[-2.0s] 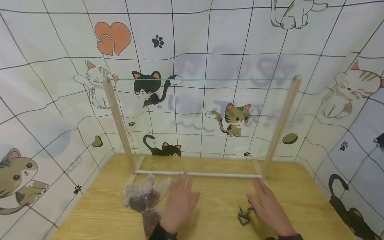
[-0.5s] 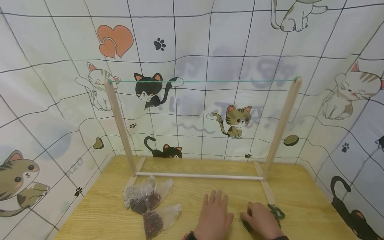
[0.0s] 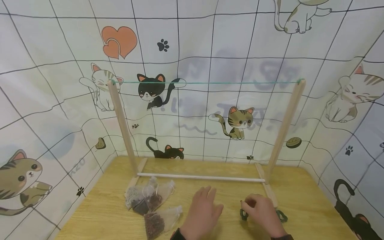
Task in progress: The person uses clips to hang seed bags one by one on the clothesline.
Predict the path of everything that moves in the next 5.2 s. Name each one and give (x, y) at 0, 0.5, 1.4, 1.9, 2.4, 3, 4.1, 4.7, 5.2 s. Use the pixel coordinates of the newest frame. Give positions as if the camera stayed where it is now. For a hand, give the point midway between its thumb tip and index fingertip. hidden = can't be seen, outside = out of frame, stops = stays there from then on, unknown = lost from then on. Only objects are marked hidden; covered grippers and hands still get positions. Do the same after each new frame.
mesh bag of reddish-brown seeds: (159, 222) (159, 222) (159, 222) (180, 211) (174, 217) (198, 190) (262, 124) (274, 111) (273, 109)
green plastic clip: (244, 213) (226, 197) (227, 196) (230, 194) (232, 194) (247, 181) (296, 81) (288, 85) (285, 86)
left hand: (221, 198) (230, 199) (202, 194) (182, 208) (177, 209) (204, 176) (267, 104) (280, 92) (279, 91)
right hand: (245, 205) (233, 192) (230, 193) (234, 192) (236, 191) (252, 179) (306, 76) (297, 76) (292, 78)

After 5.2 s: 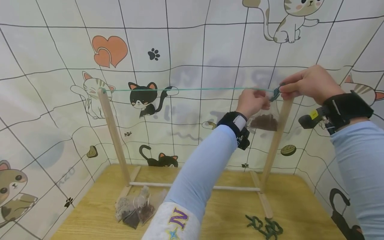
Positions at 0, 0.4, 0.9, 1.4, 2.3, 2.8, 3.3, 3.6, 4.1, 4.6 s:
mesh bag of reddish-brown seeds: (265, 117) (269, 121) (268, 125) (258, 128) stops
green plastic clip: (276, 93) (275, 97) (274, 100) (267, 105) stops
green plastic clip: (254, 223) (254, 223) (254, 223) (254, 223) (254, 223) (254, 223) (254, 223) (254, 223) (246, 220) (245, 222)
left hand: (270, 98) (269, 103) (244, 121) (198, 146) (175, 182) (174, 187) (194, 195) (214, 208) (227, 219) (227, 219)
right hand: (282, 86) (281, 88) (279, 95) (279, 107) (258, 187) (254, 195) (255, 205) (252, 214) (250, 221) (249, 225)

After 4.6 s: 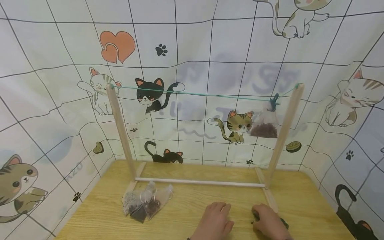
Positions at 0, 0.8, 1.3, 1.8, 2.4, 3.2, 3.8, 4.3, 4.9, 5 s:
mesh bag of brown seeds: (156, 203) (156, 203) (156, 203) (156, 203) (149, 204) (167, 204) (194, 190) (216, 159) (233, 130) (235, 128)
green plastic clip: (256, 216) (233, 203) (226, 205) (225, 204) (227, 205) (228, 205) (238, 187) (249, 141) (255, 97) (255, 96)
left hand: (234, 214) (224, 199) (223, 205) (209, 196) (172, 195) (173, 195) (196, 180) (220, 147) (238, 115) (239, 113)
right hand: (255, 221) (239, 200) (230, 201) (231, 201) (232, 202) (234, 201) (244, 184) (257, 140) (262, 94) (262, 92)

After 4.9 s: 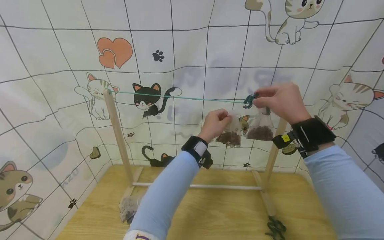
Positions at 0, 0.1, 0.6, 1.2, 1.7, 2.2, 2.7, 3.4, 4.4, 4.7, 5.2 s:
mesh bag of brown seeds: (229, 133) (231, 131) (235, 126) (235, 131) (238, 135) stops
green plastic clip: (250, 101) (250, 100) (243, 104) (242, 108) (244, 113) stops
green plastic clip: (276, 225) (276, 225) (276, 225) (276, 225) (276, 225) (276, 225) (276, 225) hidden (272, 221) (272, 218) (250, 198)
left hand: (234, 118) (235, 116) (240, 110) (236, 113) (220, 119) (193, 143) (180, 176) (183, 190) (221, 214) (221, 214) (218, 209)
right hand: (257, 98) (256, 96) (249, 99) (246, 102) (249, 105) (266, 134) (255, 180) (251, 195) (274, 227) (273, 224) (249, 200)

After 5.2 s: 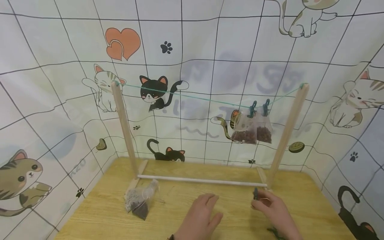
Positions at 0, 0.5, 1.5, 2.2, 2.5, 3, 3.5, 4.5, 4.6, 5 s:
mesh bag of pale seeds: (132, 197) (132, 197) (132, 197) (129, 196) (134, 194) (143, 189) (180, 186) (217, 129) stops
green plastic clip: (256, 195) (223, 201) (224, 199) (226, 199) (227, 199) (228, 198) (240, 181) (231, 100) (231, 100) (228, 105)
left hand: (222, 205) (226, 210) (180, 184) (149, 189) (143, 188) (140, 179) (179, 168) (221, 111) (220, 109) (220, 107)
right hand: (254, 197) (224, 200) (228, 197) (230, 198) (231, 198) (232, 197) (244, 180) (238, 97) (237, 98) (234, 102)

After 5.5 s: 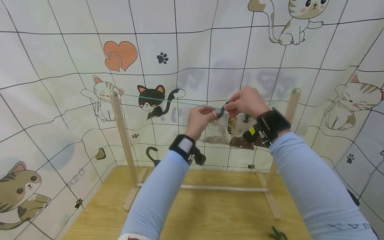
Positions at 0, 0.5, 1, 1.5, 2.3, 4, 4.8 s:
mesh bag of pale seeds: (216, 133) (218, 135) (225, 139) stops
green plastic clip: (222, 111) (221, 115) (228, 118) stops
green plastic clip: (278, 234) (278, 234) (278, 234) (278, 234) hidden (262, 229) (215, 204)
left hand: (220, 111) (217, 116) (198, 130) (184, 159) (188, 190) (216, 210) (218, 212)
right hand: (228, 108) (225, 112) (242, 112) (271, 163) (261, 194) (261, 220) (218, 200)

